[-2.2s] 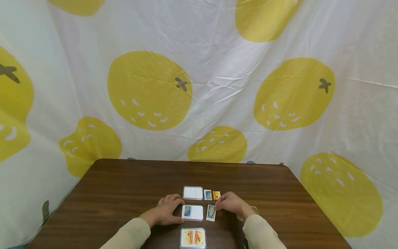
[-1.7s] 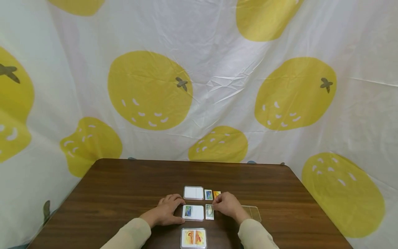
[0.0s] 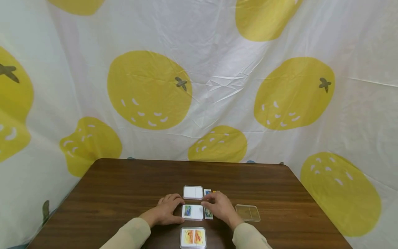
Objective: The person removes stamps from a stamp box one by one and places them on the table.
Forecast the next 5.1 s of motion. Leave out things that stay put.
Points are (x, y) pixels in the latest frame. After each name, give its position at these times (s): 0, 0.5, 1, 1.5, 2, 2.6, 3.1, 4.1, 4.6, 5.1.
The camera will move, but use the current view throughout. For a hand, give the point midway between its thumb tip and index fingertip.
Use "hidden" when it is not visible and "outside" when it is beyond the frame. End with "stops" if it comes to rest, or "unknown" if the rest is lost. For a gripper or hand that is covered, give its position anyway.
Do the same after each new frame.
blue-green postage stamp: (188, 211) (188, 211) (188, 211) (188, 211) (188, 210) (189, 209) (189, 208) (189, 206) (195, 204) (210, 203)
right hand: (204, 198) (198, 199) (195, 201) (194, 202) (193, 203) (193, 203) (193, 202) (194, 200) (200, 198) (213, 197)

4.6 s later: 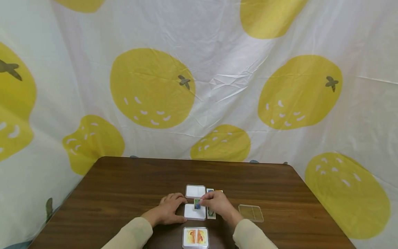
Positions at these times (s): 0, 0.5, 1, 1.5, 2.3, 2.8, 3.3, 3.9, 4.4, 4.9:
blue-green postage stamp: (197, 203) (212, 203) (221, 206) (222, 211) stops
right hand: (202, 198) (216, 197) (224, 199) (225, 203) (226, 204) (226, 203) (225, 202) (224, 201) (229, 198) (238, 198)

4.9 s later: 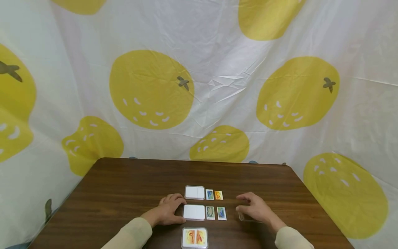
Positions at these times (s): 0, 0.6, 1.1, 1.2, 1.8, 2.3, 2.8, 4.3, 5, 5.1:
clear plastic box lid: (247, 216) (247, 216) (250, 214) (250, 214) (250, 214) (249, 210) (247, 208) (205, 207) (196, 208) (196, 208)
left hand: (189, 207) (189, 207) (190, 207) (190, 207) (190, 207) (190, 207) (189, 206) (192, 198) stops
right hand: (237, 198) (252, 203) (253, 207) (253, 208) (252, 208) (252, 206) (249, 203) (210, 199) (204, 201) (204, 202)

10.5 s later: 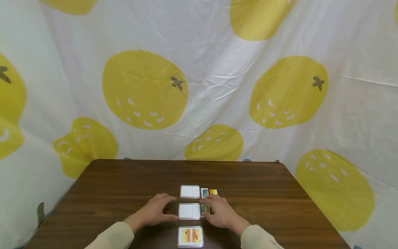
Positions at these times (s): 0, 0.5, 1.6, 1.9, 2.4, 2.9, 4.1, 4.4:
left hand: (181, 204) (180, 211) (185, 228) stops
right hand: (203, 202) (201, 212) (196, 230) stops

